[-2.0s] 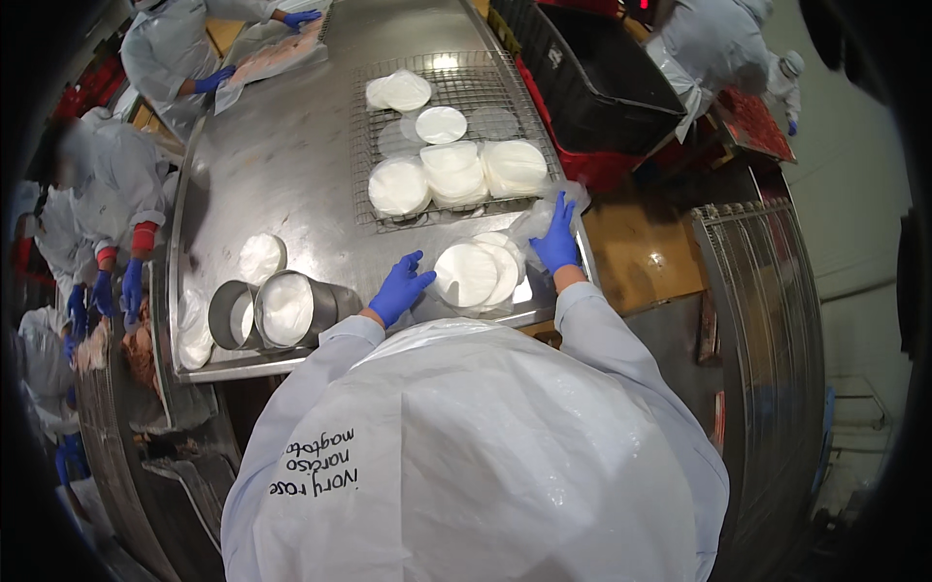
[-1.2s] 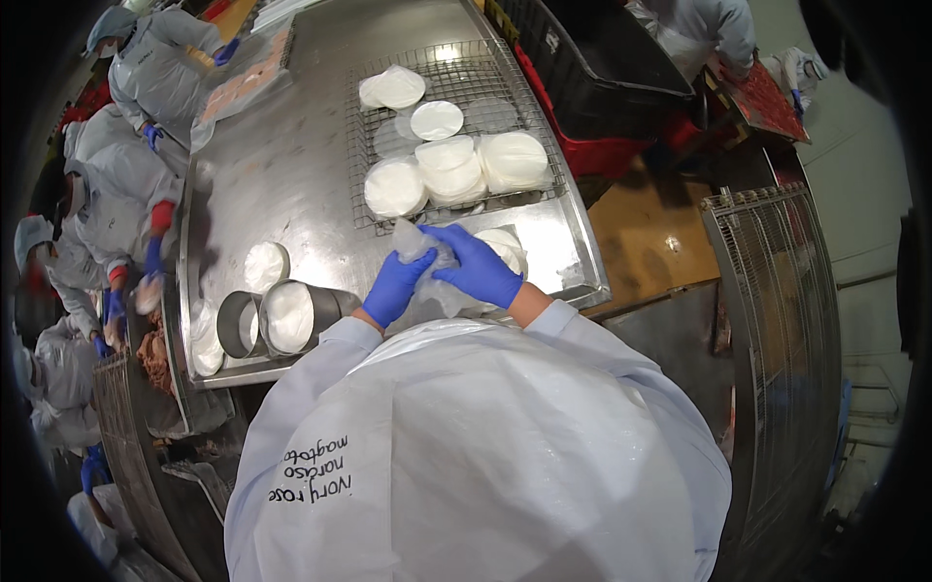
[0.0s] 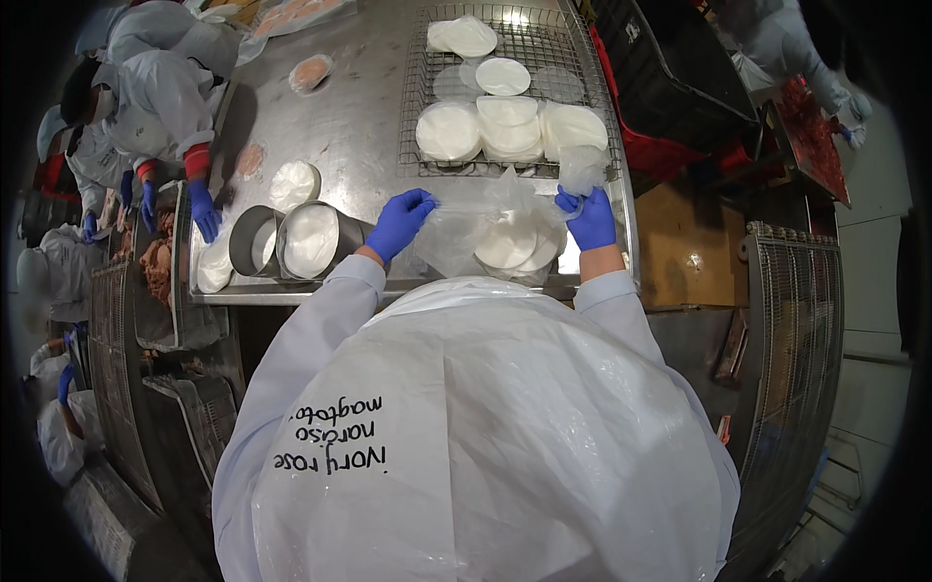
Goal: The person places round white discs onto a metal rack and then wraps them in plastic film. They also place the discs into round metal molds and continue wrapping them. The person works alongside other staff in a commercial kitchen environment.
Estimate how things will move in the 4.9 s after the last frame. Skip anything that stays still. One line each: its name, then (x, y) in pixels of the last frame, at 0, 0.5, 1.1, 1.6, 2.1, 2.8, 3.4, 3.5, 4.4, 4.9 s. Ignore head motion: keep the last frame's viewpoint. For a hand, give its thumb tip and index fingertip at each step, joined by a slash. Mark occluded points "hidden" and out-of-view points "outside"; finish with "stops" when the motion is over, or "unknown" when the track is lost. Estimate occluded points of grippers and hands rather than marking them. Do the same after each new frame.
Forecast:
clear plastic film: (502, 221) (528, 218) (503, 233) (489, 239) (491, 224) (501, 216) (497, 218) (499, 217) (496, 193) (475, 186)
left hand: (432, 202)/(433, 201) (408, 189)/(413, 168) (455, 204)/(449, 191) (473, 208)/(470, 192) (481, 202)/(477, 194) (490, 174)/(496, 172) (492, 171)/(495, 174) (487, 171)/(492, 174) (464, 139)/(466, 143) (426, 125)/(429, 123)
right hand: (580, 182)/(571, 171) (564, 200)/(562, 176) (524, 232)/(520, 212) (492, 200)/(486, 199) (497, 196)/(497, 187) (508, 176)/(500, 168) (505, 190)/(507, 176) (506, 196)/(504, 177) (551, 170)/(536, 165) (562, 159)/(552, 169)

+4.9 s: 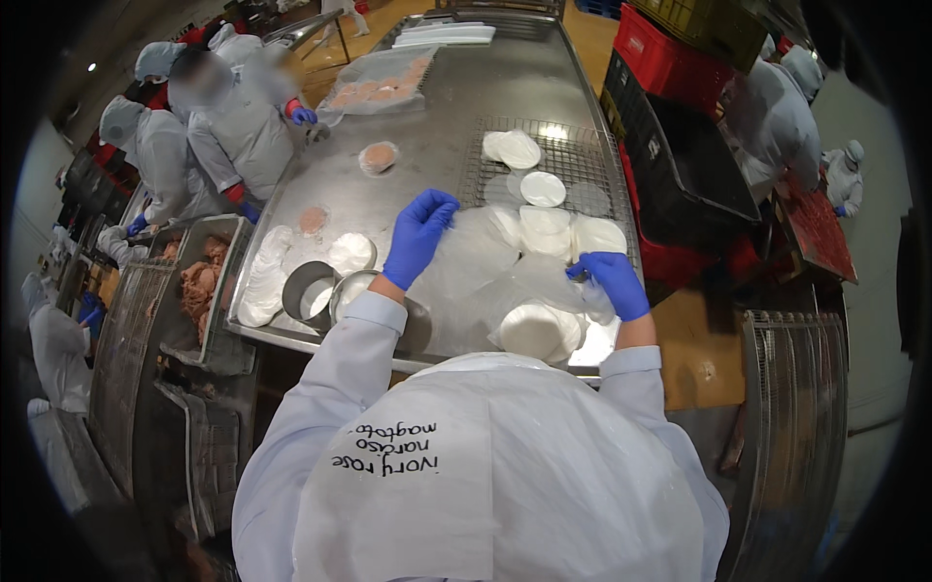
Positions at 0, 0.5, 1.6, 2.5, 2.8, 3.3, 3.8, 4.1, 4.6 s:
clear plastic film: (495, 276) (482, 302) (512, 332) (514, 328) (516, 313) (507, 301) (514, 265) (504, 254) (497, 277)
left hand: (456, 209)/(459, 208) (484, 238)/(479, 228) (526, 288)/(525, 290) (529, 283)/(529, 282) (511, 265)/(513, 267) (495, 253)/(501, 258) (523, 284)/(522, 287) (511, 282)/(519, 273) (475, 273)/(490, 256)
right hand: (583, 257)/(572, 267) (521, 277)/(517, 277) (534, 288)/(533, 300) (531, 285)/(529, 289) (537, 288)/(539, 297) (522, 271)/(522, 267) (534, 282)/(541, 280) (542, 278)/(551, 276) (557, 357)/(542, 348)

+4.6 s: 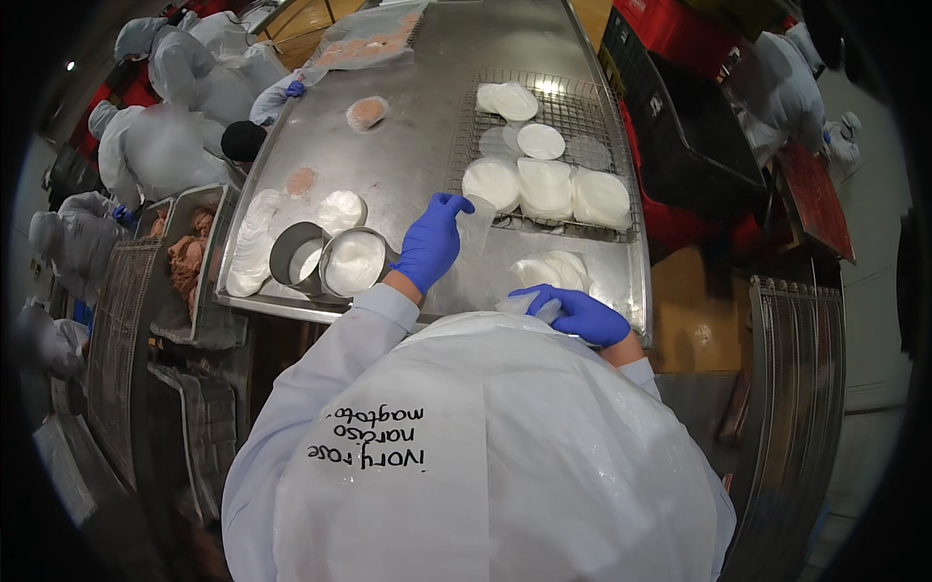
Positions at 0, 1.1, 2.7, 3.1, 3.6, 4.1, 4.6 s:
clear plastic film: (476, 228) (509, 280) hidden hidden (581, 261) hidden hidden
thick stack of white discs: (491, 183) (491, 183) (496, 199) (493, 195) (460, 279) (343, 235) (311, 262)
left hand: (451, 225)/(468, 205) (508, 270)/(534, 264) (303, 309)/(299, 298) (348, 292)/(346, 278) (443, 270)/(435, 261) (334, 239)/(325, 232) (308, 267)/(304, 241)
right hand: (547, 322)/(529, 311) (517, 307)/(513, 271) (499, 193)/(480, 178) (497, 184)/(482, 169) (472, 269)/(469, 264) (495, 215)/(491, 216) (406, 252)/(401, 257)

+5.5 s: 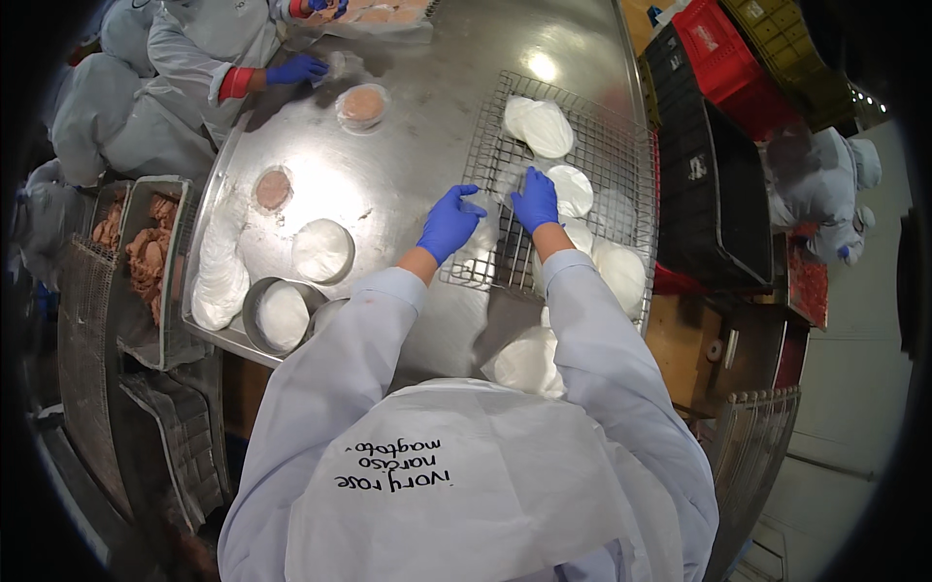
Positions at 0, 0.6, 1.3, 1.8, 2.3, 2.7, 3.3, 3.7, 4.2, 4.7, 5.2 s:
translucent round sheet: (510, 185) (493, 215) (371, 173) (302, 180) (283, 194) (242, 228) (232, 243) (232, 243) (232, 243) hidden hidden
thin stack of white discs: (571, 191) (571, 191) (571, 191) (571, 191) (571, 191) (580, 198) (491, 279) (470, 354) (369, 341) (343, 346) (343, 346)
left hand: (476, 215)/(475, 190) (477, 205)/(488, 213) (343, 206)/(330, 187) (293, 198)/(297, 186) (265, 204)/(267, 193) (228, 233)/(222, 221) (417, 303)/(422, 264) (456, 354)/(452, 334) (365, 353)/(342, 321) (311, 327)/(286, 303) (283, 334)/(297, 308)
right hand: (519, 185)/(528, 177) (480, 250)/(469, 236) (387, 213)/(394, 194) (330, 198)/(333, 184) (386, 189)/(386, 181) (585, 192)/(592, 173) (507, 267)/(508, 257) (495, 346)/(501, 338) (389, 332)/(396, 304) (358, 345)/(348, 333) (318, 359)/(298, 351)

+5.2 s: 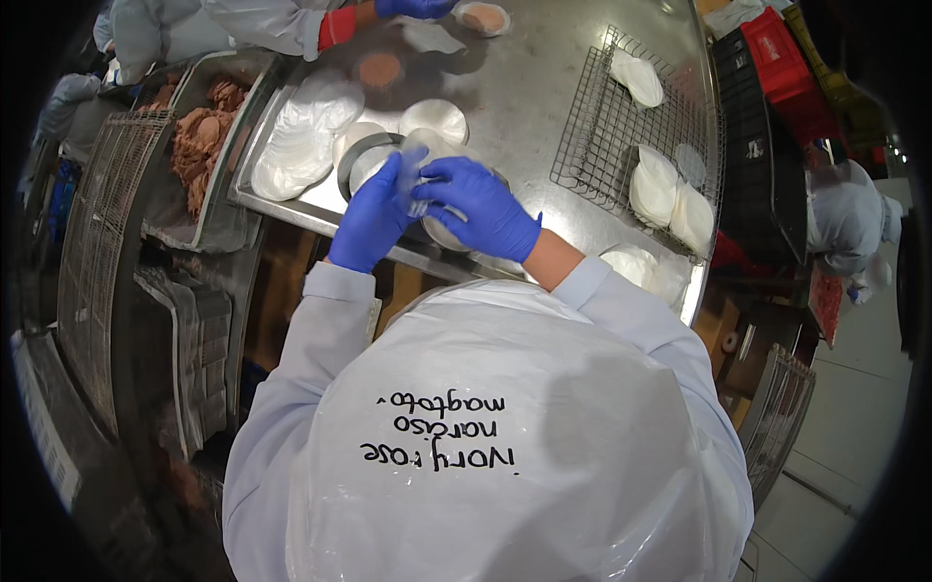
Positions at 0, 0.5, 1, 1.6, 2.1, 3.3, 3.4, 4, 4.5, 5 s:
translucent round sheet: (424, 172) (455, 168) (440, 137) (352, 126) hidden hidden hidden hidden hidden hidden
bent stack of white discs: (657, 170) (657, 170) (657, 170) (657, 170) (657, 170) (632, 148) (608, 190) (508, 242) (483, 214) (495, 198)
left hand: (411, 169)/(425, 153) (346, 129)/(331, 109) (426, 125)/(424, 110) (339, 122)/(316, 117) (486, 140)/(467, 88) (570, 185)/(546, 143) (567, 180)/(547, 162) (502, 236)/(489, 217) (477, 210)/(476, 182) (538, 217)/(542, 186)
right hand: (440, 209)/(422, 194) (478, 155)/(474, 147) (456, 128)/(461, 104) (424, 133)/(414, 130) (621, 172)/(625, 164) (646, 147)/(639, 140) (634, 186)/(623, 180) (524, 226)/(519, 229) (517, 195)/(522, 175) (679, 261)/(687, 251)

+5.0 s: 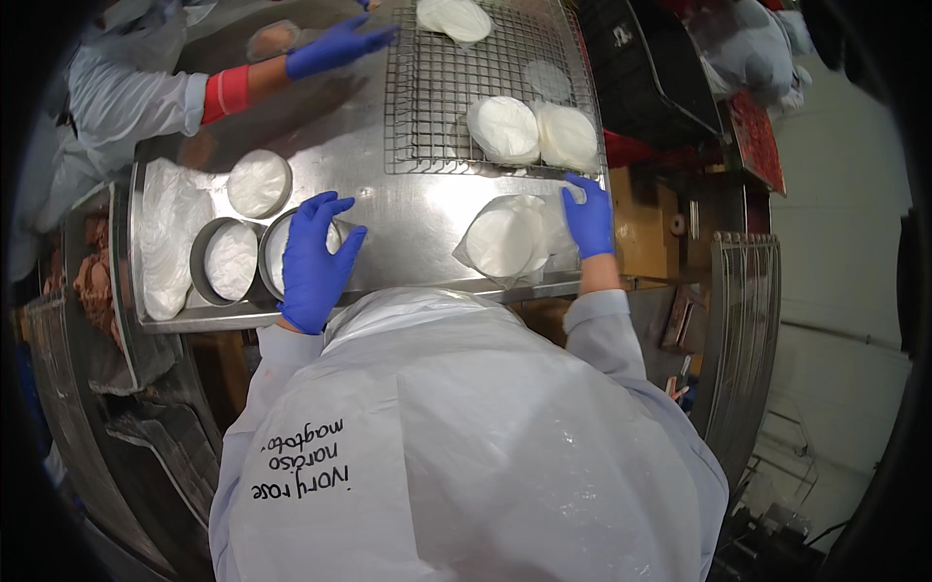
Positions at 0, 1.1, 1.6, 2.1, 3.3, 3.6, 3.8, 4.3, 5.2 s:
clear plastic film: (561, 230) hidden (563, 221) (534, 218) (386, 223) (326, 177) (317, 175) (322, 203) (333, 173)
stack of white discs: (504, 129) (500, 131) (487, 131) (582, 140) (571, 137) stops
left hand: (361, 233)/(350, 201) (466, 173)/(432, 119) (475, 140)/(461, 122) (566, 167)/(558, 130) (346, 180)/(358, 196) (297, 194)/(291, 177) (297, 200)/(290, 181) (296, 206)/(289, 191) (311, 195)/(302, 191)
right hand: (564, 191)/(569, 176) (505, 128)/(520, 96) (563, 194)/(581, 175) (555, 204)/(558, 195) (399, 190)/(390, 182) (354, 160)/(353, 147) (344, 163)/(345, 147) (348, 180)/(352, 164) (531, 122)/(533, 114)

